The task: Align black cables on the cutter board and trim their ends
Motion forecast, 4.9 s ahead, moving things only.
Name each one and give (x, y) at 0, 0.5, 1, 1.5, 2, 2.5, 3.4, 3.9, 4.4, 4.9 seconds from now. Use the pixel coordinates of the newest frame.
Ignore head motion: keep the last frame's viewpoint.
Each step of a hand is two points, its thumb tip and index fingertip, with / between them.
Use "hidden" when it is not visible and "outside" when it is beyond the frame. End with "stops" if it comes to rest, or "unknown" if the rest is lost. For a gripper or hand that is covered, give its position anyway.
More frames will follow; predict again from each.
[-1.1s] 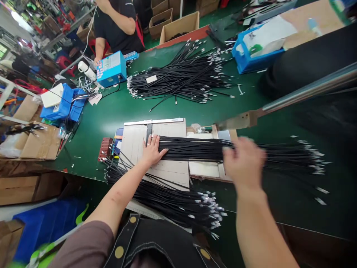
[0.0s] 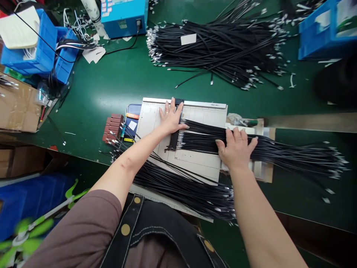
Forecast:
bundle of black cables: (254, 147) (258, 148) (260, 148) (259, 148) (261, 149) (259, 149) (259, 149) (260, 149) (259, 149) hidden
left hand: (185, 126)/(182, 103) (187, 128)/(190, 103) (184, 132)/(186, 108) (184, 136)/(190, 110) (184, 138)/(179, 111) (180, 137)/(174, 113) (179, 140)/(177, 115) (187, 141)/(182, 116) (185, 142)/(179, 116) (175, 139)/(166, 115)

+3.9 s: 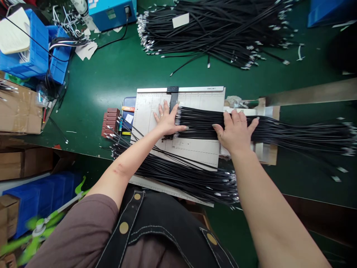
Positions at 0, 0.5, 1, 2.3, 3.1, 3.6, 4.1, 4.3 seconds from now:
left hand: (184, 129)/(177, 105) (182, 130)/(175, 105) (172, 128)/(161, 105) (176, 133)/(173, 110) (178, 133)/(175, 105) (169, 126)/(162, 108) (170, 129)/(171, 114) (168, 128)/(168, 113)

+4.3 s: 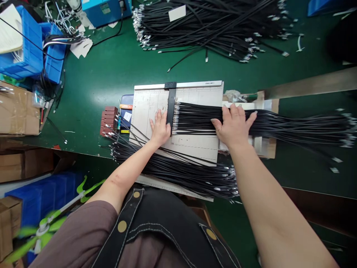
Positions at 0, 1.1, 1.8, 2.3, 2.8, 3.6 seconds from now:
bundle of black cables: (258, 123) (259, 119) (260, 120) (262, 119) (256, 122) (247, 115)
left hand: (167, 125)/(167, 110) (201, 122)/(190, 102) (174, 109)/(165, 87) (179, 109)/(182, 90) (183, 115)/(179, 93) (216, 125)/(204, 102)
right hand: (214, 119)/(223, 108) (216, 113)/(228, 101) (215, 115)/(223, 104) (215, 115)/(223, 105) (217, 116)/(223, 104) (215, 117)/(217, 106)

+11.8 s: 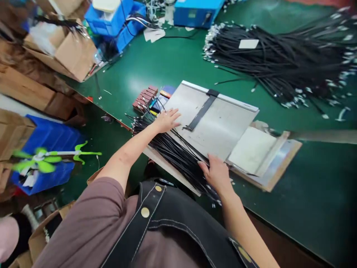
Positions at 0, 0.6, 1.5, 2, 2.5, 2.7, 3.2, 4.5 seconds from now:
pile of black cables: (176, 154) (178, 152) (193, 155) (189, 156) (189, 156) (189, 156) (189, 156) (179, 152)
bundle of black cables: hidden hidden hidden (214, 153) (215, 140) (216, 141) (208, 141) hidden
left hand: (178, 126)/(179, 118) (160, 146)/(165, 130) (200, 161)/(207, 147) (211, 164)/(210, 159) (221, 158)/(217, 154) (222, 161)/(217, 155) (223, 166)/(216, 157) (173, 155)/(183, 142)
right hand: (201, 163)/(206, 155) (194, 169)/(203, 158) (213, 167)/(219, 161) (226, 170)/(223, 164) (245, 163)/(248, 159) (243, 157)/(233, 164) (250, 155)/(239, 164) unknown

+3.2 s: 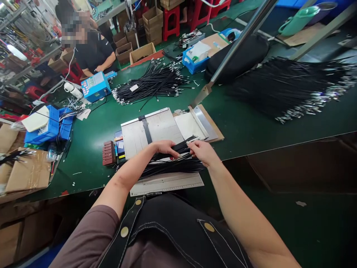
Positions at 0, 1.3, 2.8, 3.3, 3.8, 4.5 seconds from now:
pile of black cables: (168, 167) (165, 169) (173, 174) stops
bundle of black cables: (162, 153) hidden (257, 95) (228, 114) (215, 122) (215, 122)
left hand: (183, 160)/(177, 157) (161, 178)/(157, 161) (186, 138)/(195, 142) (154, 130)/(150, 132) (199, 156)/(188, 140) (171, 155)/(161, 144)

